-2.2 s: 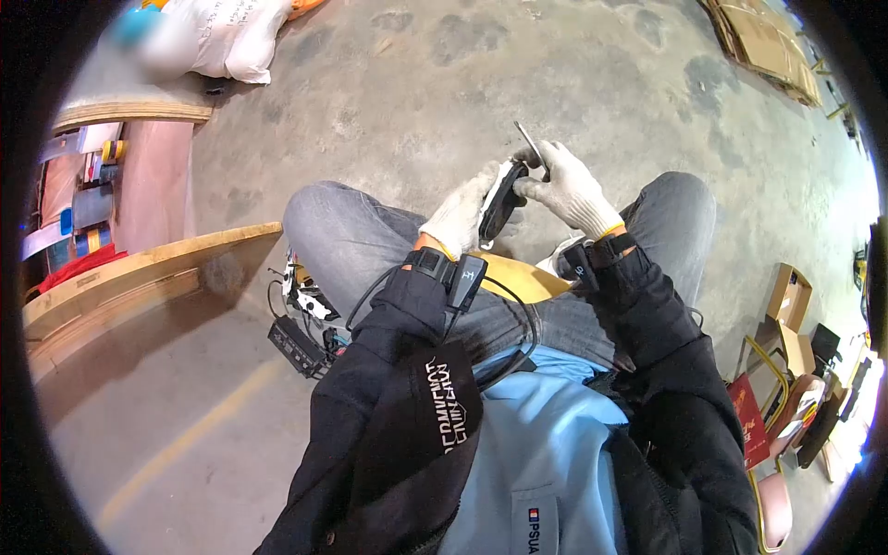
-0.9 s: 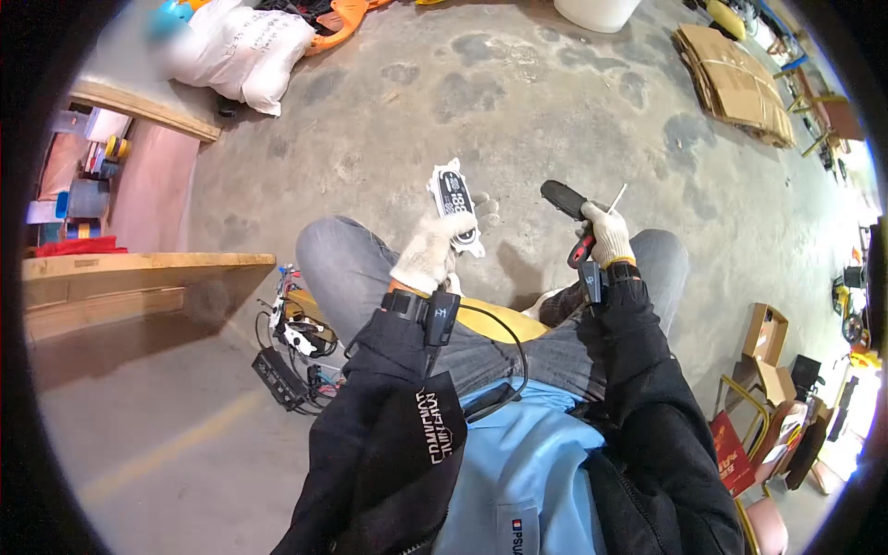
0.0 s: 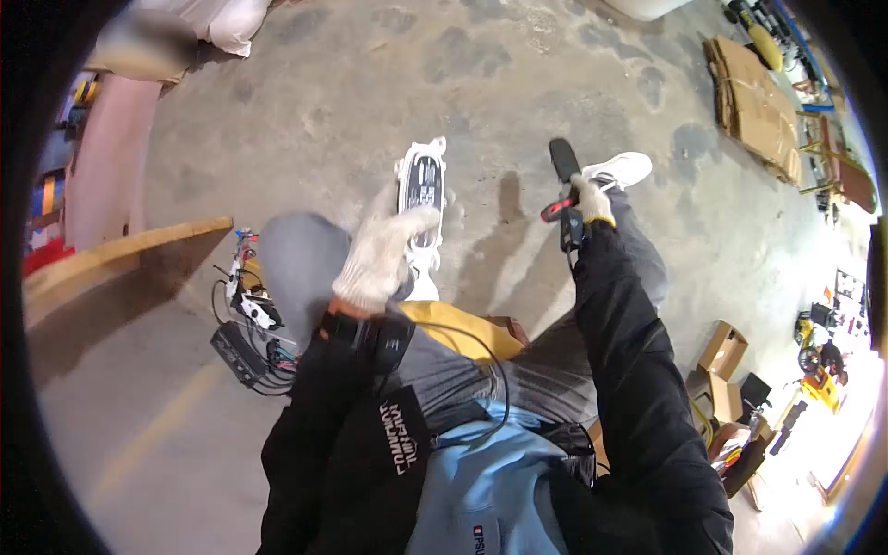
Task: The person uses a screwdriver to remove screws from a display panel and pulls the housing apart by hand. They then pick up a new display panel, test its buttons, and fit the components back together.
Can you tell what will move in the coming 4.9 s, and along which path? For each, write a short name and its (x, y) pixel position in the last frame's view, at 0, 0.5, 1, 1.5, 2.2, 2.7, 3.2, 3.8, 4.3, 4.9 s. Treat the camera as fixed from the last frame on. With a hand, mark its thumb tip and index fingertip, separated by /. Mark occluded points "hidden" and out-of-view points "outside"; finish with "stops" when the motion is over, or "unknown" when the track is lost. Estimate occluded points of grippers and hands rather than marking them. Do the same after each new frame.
white-framed digital display panel: (423, 201) (465, 182) (456, 204) (467, 245) (476, 266) (496, 237) (465, 233) (475, 244) (481, 238) (480, 236)
black oval display cover: (566, 166) (541, 222) stops
screwdriver with red and black handle: (572, 204) (540, 254) (522, 185) (505, 235) (519, 245) (545, 246) (516, 268) (530, 251) (524, 248) (516, 247)
left hand: (430, 206)/(439, 186) (477, 200)/(480, 185) (448, 172)/(466, 197) (473, 261)/(486, 241) (493, 284)/(491, 270) (472, 264)/(472, 227) (444, 209)/(423, 185) (478, 263)/(465, 245) (469, 262)/(467, 242) (470, 260)/(469, 241)
right hand: (564, 193)/(567, 185) (540, 241)/(539, 243) (523, 151)/(502, 157) (465, 248)/(481, 201) (496, 218)/(490, 223) (535, 210)/(524, 218) (489, 256)/(487, 221) (504, 237)/(502, 218) (495, 226)/(499, 213) (505, 215)/(499, 198)

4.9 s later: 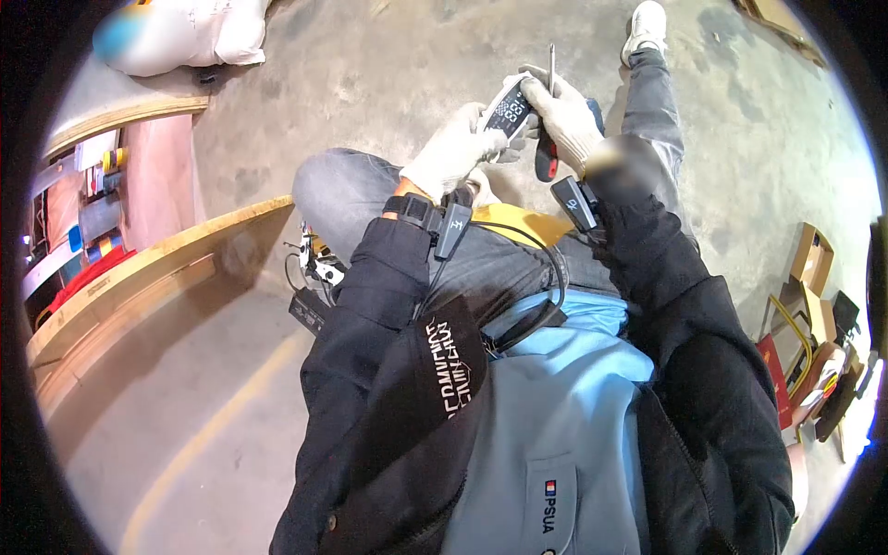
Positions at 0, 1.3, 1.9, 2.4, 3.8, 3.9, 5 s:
screwdriver with red and black handle: (549, 118) (532, 131) (542, 120) (539, 126) (542, 130) (543, 128) (545, 115)
left hand: (502, 135)/(499, 122) (490, 110)/(498, 114) (496, 106)/(498, 122) (504, 132)/(497, 123) (513, 151)/(513, 142) (513, 147)/(511, 140) (513, 130)/(508, 132)
right hand: (524, 85)/(517, 77) (492, 127)/(531, 73) (515, 83)/(513, 88) (502, 118)/(524, 78) (503, 128)/(523, 89) (501, 123)/(523, 89) (509, 100)/(522, 99)

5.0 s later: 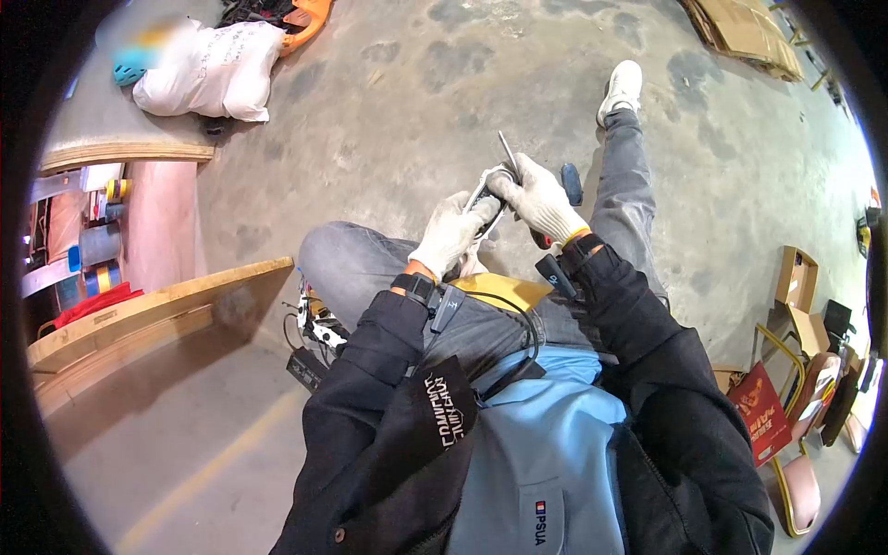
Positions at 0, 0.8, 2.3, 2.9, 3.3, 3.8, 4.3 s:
white-framed digital display panel: (487, 203) (486, 195) (480, 184) (485, 194) (482, 198) (486, 190) (487, 197)
screwdriver with red and black handle: (524, 191) (549, 201) (520, 217) (521, 200) (523, 192) (523, 202) (518, 196)
left hand: (496, 208)/(492, 209) (466, 184)/(451, 170) (482, 186)/(490, 178) (494, 222)/(502, 194) (495, 213)/(498, 205) (496, 225)/(507, 202) (497, 222)/(502, 207)
right hand: (492, 180)/(504, 177) (513, 194)/(518, 196) (471, 197)/(498, 185) (488, 208)/(491, 159) (487, 189)/(494, 169) (488, 200)/(494, 157) (480, 201)/(496, 179)

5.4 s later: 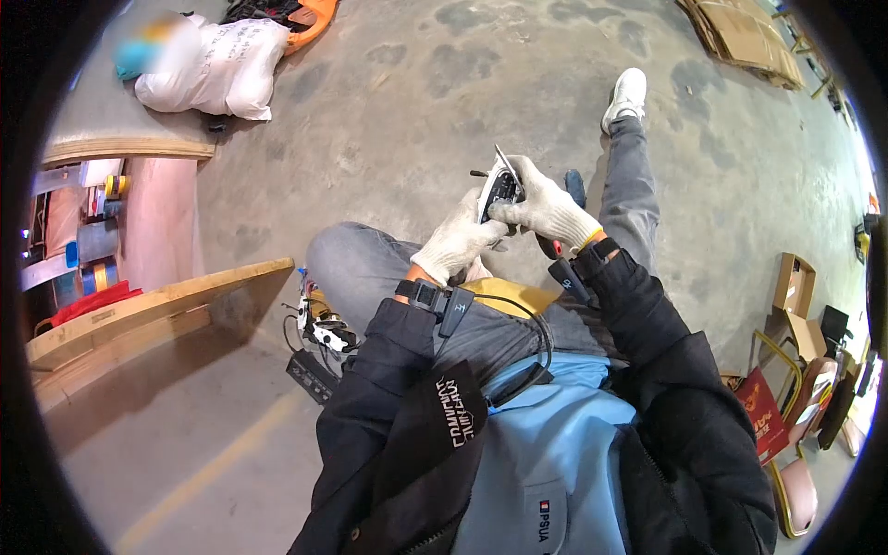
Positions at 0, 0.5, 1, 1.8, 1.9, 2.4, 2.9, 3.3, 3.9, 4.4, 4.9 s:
screwdriver with red and black handle: (527, 203) (529, 195) (530, 205) (538, 194) (536, 193) (540, 192) (530, 197) (542, 195) stops
left hand: (508, 224)/(508, 201) (507, 203)/(505, 201) (462, 167)/(505, 187) (509, 222)/(516, 193) (507, 220)/(512, 201) (506, 206)/(508, 193) (507, 216)/(506, 197) (513, 218)/(516, 201) (499, 186)/(515, 204) (513, 224)/(523, 209) (512, 210)/(519, 209)
right hand: (496, 209)/(504, 168) (501, 176)/(503, 181) (493, 209)/(505, 157) (502, 204)/(504, 165) (500, 198)/(505, 174) (502, 174)/(505, 160) (491, 195)/(502, 175) (511, 170)/(507, 175) stops

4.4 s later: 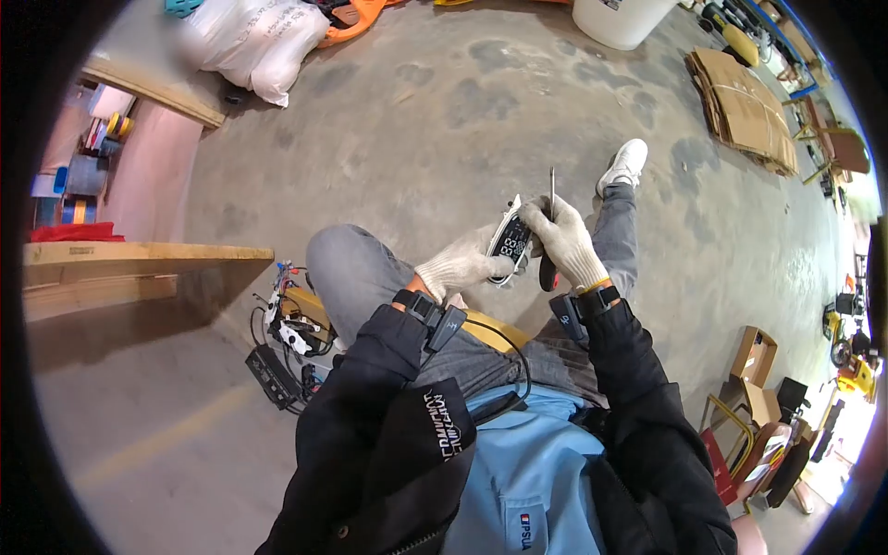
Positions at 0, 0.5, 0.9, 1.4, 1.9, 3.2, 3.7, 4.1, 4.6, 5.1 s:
white-framed digital display panel: (511, 243) (505, 245) (513, 232) (506, 224) (506, 229) (510, 239) (507, 236) (510, 235) (514, 240) (512, 232)
left hand: (515, 261)/(524, 250) (515, 249)/(519, 249) (512, 257)/(517, 230) (511, 249)/(508, 224) (512, 243)/(512, 227) (513, 233)/(510, 236) (508, 260)/(513, 233) (513, 249)/(516, 234) (514, 259)/(522, 241) (508, 260)/(518, 233)
right hand: (524, 209)/(524, 216) (523, 208)/(519, 220) (531, 202)/(527, 208) (511, 234)/(522, 195) (516, 221)/(524, 204) (530, 207)/(521, 217) (517, 224)/(521, 211) (517, 220)/(522, 214) (523, 214)/(523, 223) (511, 236)/(523, 201)

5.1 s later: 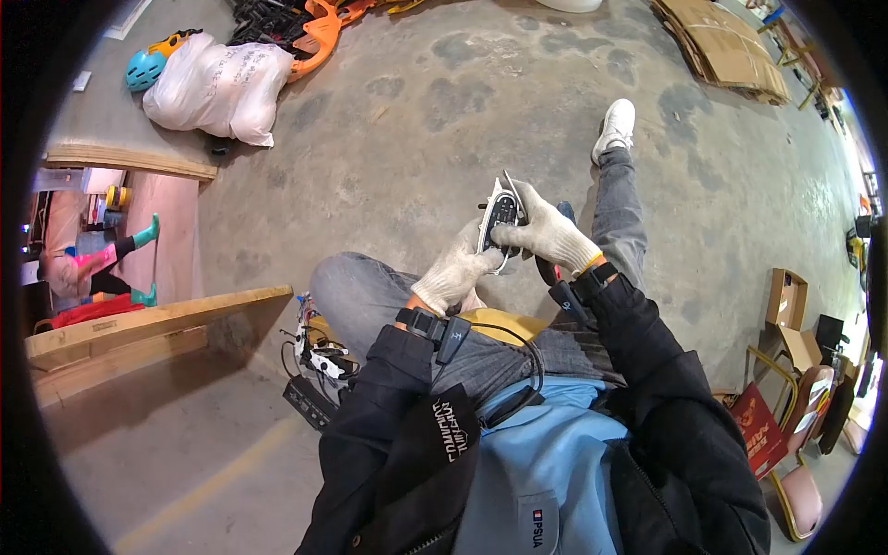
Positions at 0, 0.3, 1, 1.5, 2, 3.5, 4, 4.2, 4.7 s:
white-framed digital display panel: (499, 226) (499, 230) (468, 209) (477, 212) (480, 206) (473, 204) (491, 204) (495, 203) (485, 206)
black oval display cover: (566, 215) (566, 215) (566, 215) (566, 215) (565, 223) (550, 180) (497, 200) (501, 203) (490, 206)
screwdriver with red and black handle: (531, 230) (533, 227) (562, 226) (593, 203) (575, 230) (560, 194) (527, 221) (530, 226) (525, 233)
left hand: (500, 256)/(507, 225) (501, 256)/(503, 227) (481, 237)/(477, 200) (486, 213)/(487, 206) (490, 203)/(488, 208) (480, 208)/(481, 202) (470, 194)/(499, 205) (473, 191)/(504, 201) (493, 204)/(495, 194)
right hand: (498, 231)/(506, 192) (499, 226)/(505, 202) (546, 186)/(541, 192) (577, 195)/(577, 200) (559, 224)/(578, 225) (544, 174)/(545, 192) (486, 208)/(511, 210) (489, 217)/(517, 216) (492, 226)/(515, 202)

